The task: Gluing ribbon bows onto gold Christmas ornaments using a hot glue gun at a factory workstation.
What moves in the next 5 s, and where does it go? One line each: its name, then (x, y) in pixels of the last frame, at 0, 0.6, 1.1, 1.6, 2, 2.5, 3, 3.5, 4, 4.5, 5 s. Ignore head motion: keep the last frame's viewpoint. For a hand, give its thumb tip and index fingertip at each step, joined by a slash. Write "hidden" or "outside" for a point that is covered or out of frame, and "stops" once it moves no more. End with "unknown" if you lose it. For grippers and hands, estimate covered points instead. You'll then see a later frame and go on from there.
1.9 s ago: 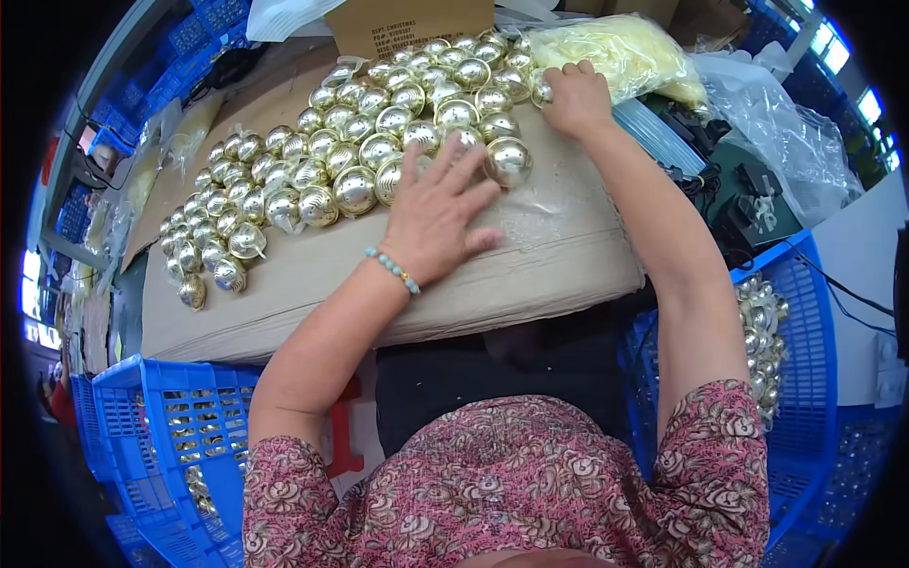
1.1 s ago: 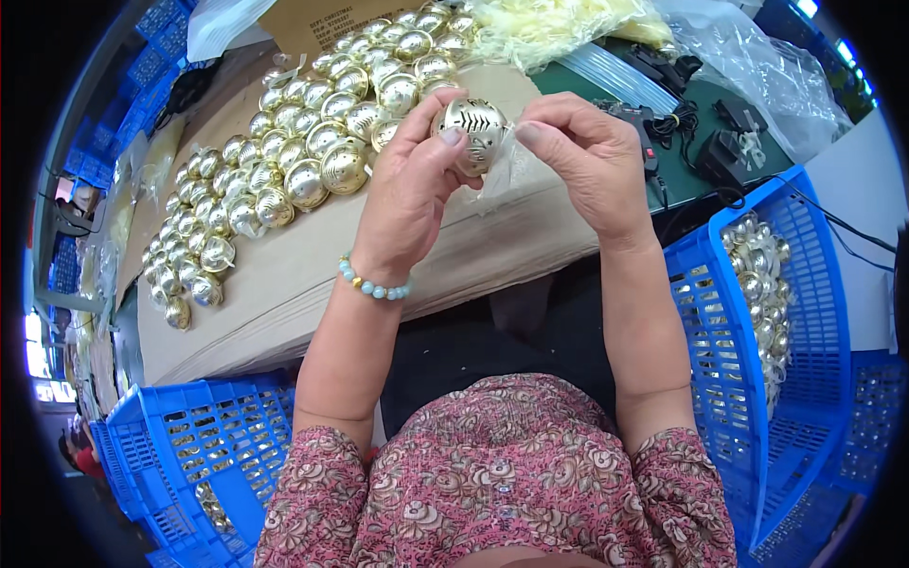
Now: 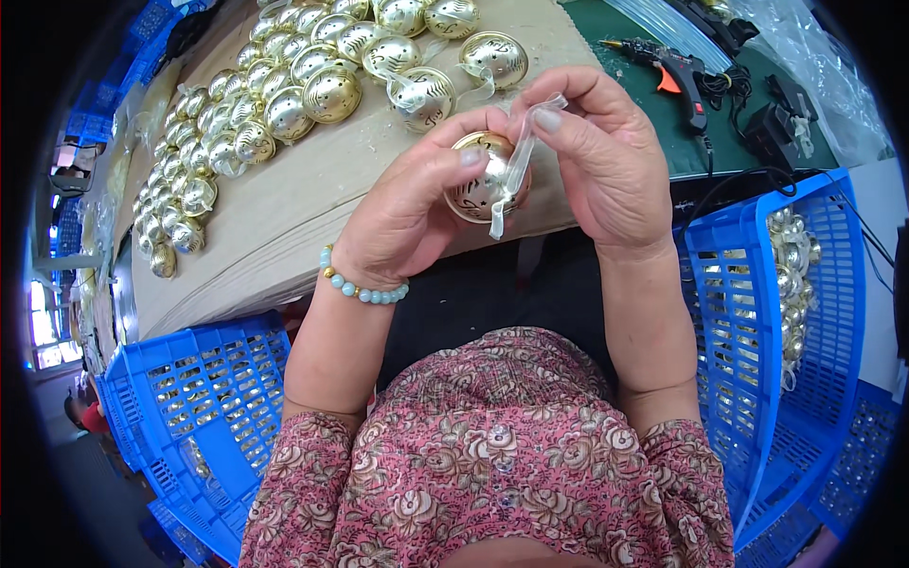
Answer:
gold bell ornament: (486, 176) (482, 144) (460, 116) (461, 127) (465, 131) (463, 140) (456, 153) (440, 158) (449, 156) (446, 208) (484, 176)
black hot glue gun with orange trigger: (676, 71) (678, 72) (676, 99) (603, 141) (610, 129) (659, 85) stops
sheer cream ribbon bow: hidden hidden hidden hidden hidden hidden hidden hidden (539, 91) (542, 128) (542, 128)
left hand: (484, 156)/(518, 128) (465, 99)/(491, 87) (412, 68)/(439, 72) (420, 81)/(436, 79) (426, 83)/(441, 81) (436, 104)/(460, 94) (425, 121)/(455, 108) (400, 126)/(441, 107) (417, 113)/(467, 84) (419, 169)/(462, 147) (505, 157)/(515, 139)
right hand: (548, 112)/(534, 94) (684, 105)/(706, 110) (683, 186)/(659, 113) (624, 190)/(586, 144) (631, 170)/(598, 135) (687, 65)/(699, 77) outside outside (600, 69)/(584, 57) (621, 168)/(609, 123) (629, 135)/(625, 134)

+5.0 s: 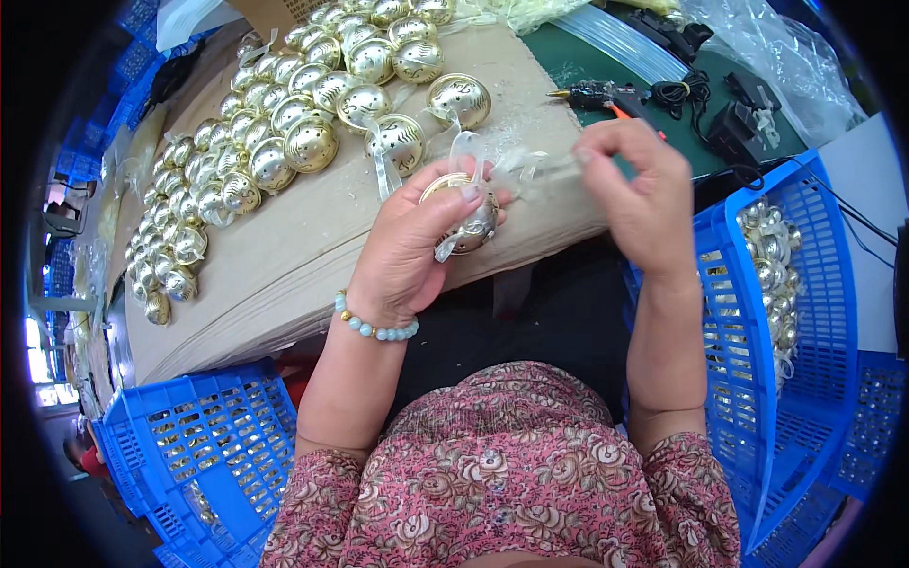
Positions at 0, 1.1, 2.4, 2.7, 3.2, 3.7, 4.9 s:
gold bell ornament: (459, 212) (456, 151) (432, 214) (389, 225) (380, 237) (436, 186) (425, 164)
plastic bag of pale yellow bows: (568, 9) outside outside (571, 4) stops
sheer cream ribbon bow: (517, 160) (517, 160) (517, 160) (517, 160) (525, 144) (498, 156) (451, 150)
left hand: (476, 191)/(485, 173) (479, 151)/(489, 118) (465, 219)/(472, 172) (379, 204)/(402, 172) (360, 224)/(399, 181) (443, 159)/(456, 132) (374, 150)/(429, 119)
right hand: (592, 156)/(589, 155) outside outside (536, 113)/(543, 80) (555, 154)/(551, 140) (574, 147)/(557, 83) (470, 161)/(468, 149)

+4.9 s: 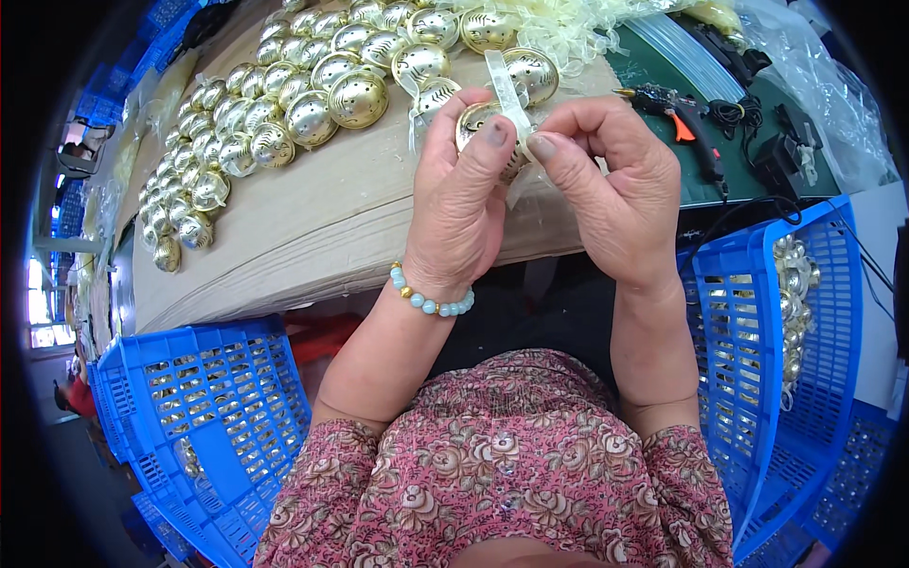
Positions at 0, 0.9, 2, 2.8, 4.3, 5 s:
gold bell ornament: (490, 139) (487, 152) (516, 162) (519, 173) (506, 163) (826, 305)
sheer cream ribbon bow: (520, 131) (515, 150) (563, 165) (550, 187) (508, 149) (838, 307)
left hand: (443, 115)/(497, 94) (482, 135)/(485, 103) (521, 152)/(502, 110) (513, 157)/(510, 118) (474, 115)/(518, 112) (512, 72)/(538, 75)
right hand: (541, 146)/(539, 132) (540, 153)/(547, 141) (570, 164)/(572, 151) (644, 147)/(611, 135) (577, 142)/(571, 110) (875, 295)/(884, 279)

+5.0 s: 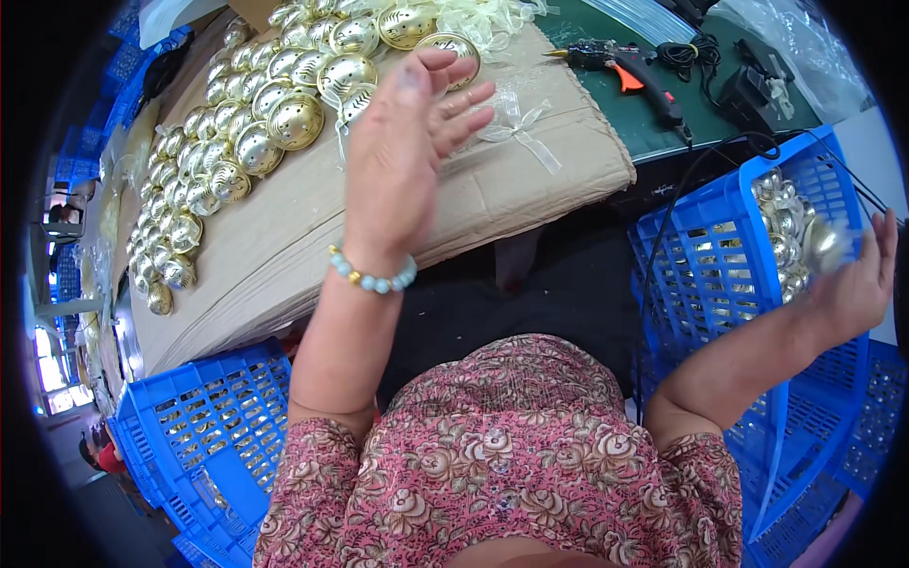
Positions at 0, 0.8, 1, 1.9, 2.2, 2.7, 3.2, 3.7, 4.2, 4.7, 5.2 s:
gold bell ornament: (449, 60) (495, 53) (514, 86) (510, 148) (515, 159) (510, 149) (463, 105) (463, 103) (458, 104) (430, 125) (441, 180)
black hot glue gun with orange trigger: (628, 64) (628, 64) (628, 64) (628, 64) (628, 64) (628, 64) (641, 53) (604, 80) (599, 80) (657, 65) (651, 73)
left hand: (411, 61)/(453, 56) outside/(500, 3) (449, 39)/(510, 42) (477, 120)/(520, 93) (501, 142)/(541, 105) (529, 112)/(543, 104) (438, 58)/(461, 62) (431, 58)/(445, 58) (426, 55)/(440, 54) (388, 82)/(415, 81) (414, 134)/(441, 130)
right hand: (876, 225)/(883, 207) (515, 67)/outside (581, 80)/(542, 16) (555, 92)/(546, 77) (562, 74)/(556, 54) (620, 64)/(621, 60) (654, 98)/(657, 92) (628, 146)/(610, 84) (618, 142)/(602, 89) (672, 101)/(675, 76) (523, 116)/(531, 100)

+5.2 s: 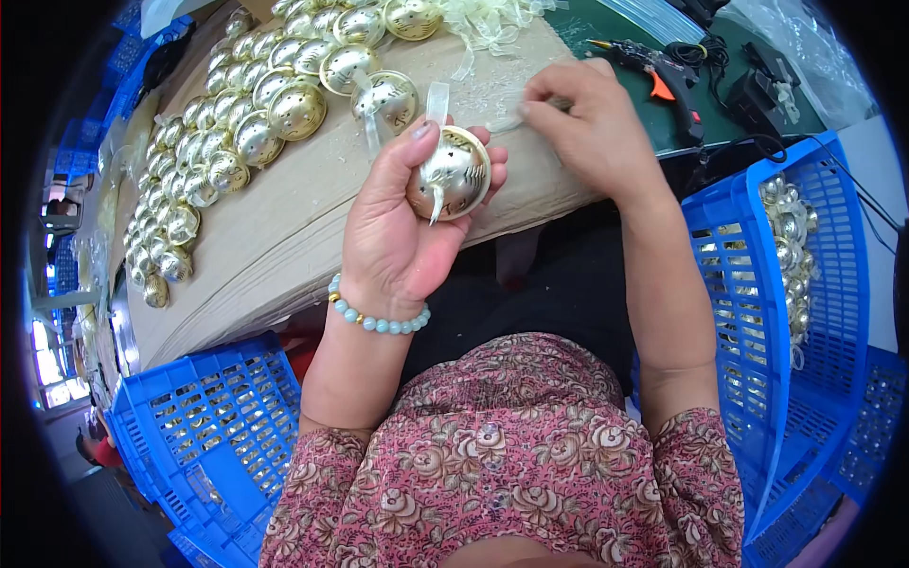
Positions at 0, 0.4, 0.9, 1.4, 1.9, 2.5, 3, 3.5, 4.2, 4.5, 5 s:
gold bell ornament: (447, 173) (454, 139) (463, 145) (480, 143) (523, 134) hidden hidden hidden hidden hidden hidden
gold bell ornament: (385, 101) (385, 101) (385, 101) (385, 101) (385, 101) (406, 104) (472, 74) (471, 130) (485, 149) (482, 140) (441, 98)
black hot glue gun with orange trigger: (660, 70) (660, 70) (660, 70) (660, 70) (660, 70) (660, 70) (660, 70) (660, 70) (660, 70) (666, 62) (673, 53)
sheer cream ribbon bow: (514, 116) (457, 139) (474, 137) (501, 129) (545, 119) hidden hidden hidden hidden hidden hidden
left hand: (422, 125)/(450, 122) (372, 99)/(452, 86) (429, 105)/(458, 87) (436, 99)/(471, 86) (429, 82)/(509, 77) (388, 80)/(390, 81) (389, 69)/(443, 54) (418, 83)/(484, 94) (462, 105)/(521, 106) (493, 99)/(523, 99) (405, 54)/(442, 52)
right hand: (533, 111)/(542, 96) (495, 148)/(490, 135) (499, 128)/(502, 120) (506, 113)/(511, 115) (510, 190)/(580, 76) (767, 183)/(778, 156) (459, 102)/(483, 50) (586, 83)/(536, 84) (532, 73)/(518, 60) (562, 62)/(563, 47) (684, 95)/(685, 88)

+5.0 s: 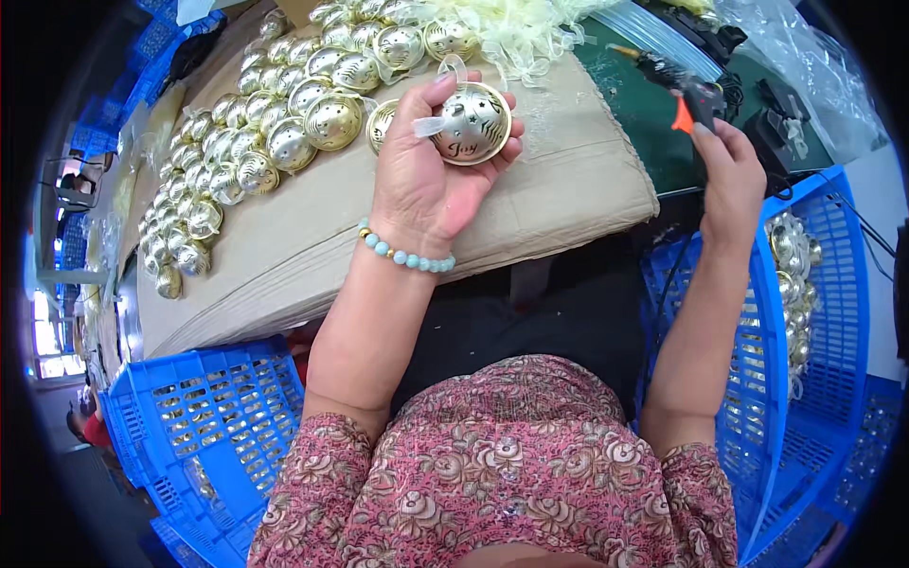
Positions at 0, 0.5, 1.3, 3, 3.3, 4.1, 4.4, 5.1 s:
gold bell ornament: (470, 124) (475, 118) (471, 128) (504, 163) (479, 151) (494, 168) (493, 180) (586, 180)
black hot glue gun with orange trigger: (687, 88) (620, 119) (667, 94) (687, 116) stops
sheer cream ribbon bow: hidden hidden hidden (587, 145) (562, 213) (519, 156) (494, 156) (587, 145)
left hand: (442, 79)/(475, 79) (441, 73)/(465, 80) (440, 84)/(464, 88) (479, 112)/(519, 115) (392, 106)/(482, 95) (472, 138)/(506, 114) (455, 132)/(496, 117) (464, 113)/(542, 112)
right hand: (696, 130)/(697, 122) (632, 181)/(610, 125) (673, 124)/(655, 117) (607, 150)/(598, 135) (601, 192)/(587, 182) (539, 140)/(535, 132) (508, 145)/(511, 143) (555, 223)/(641, 120)

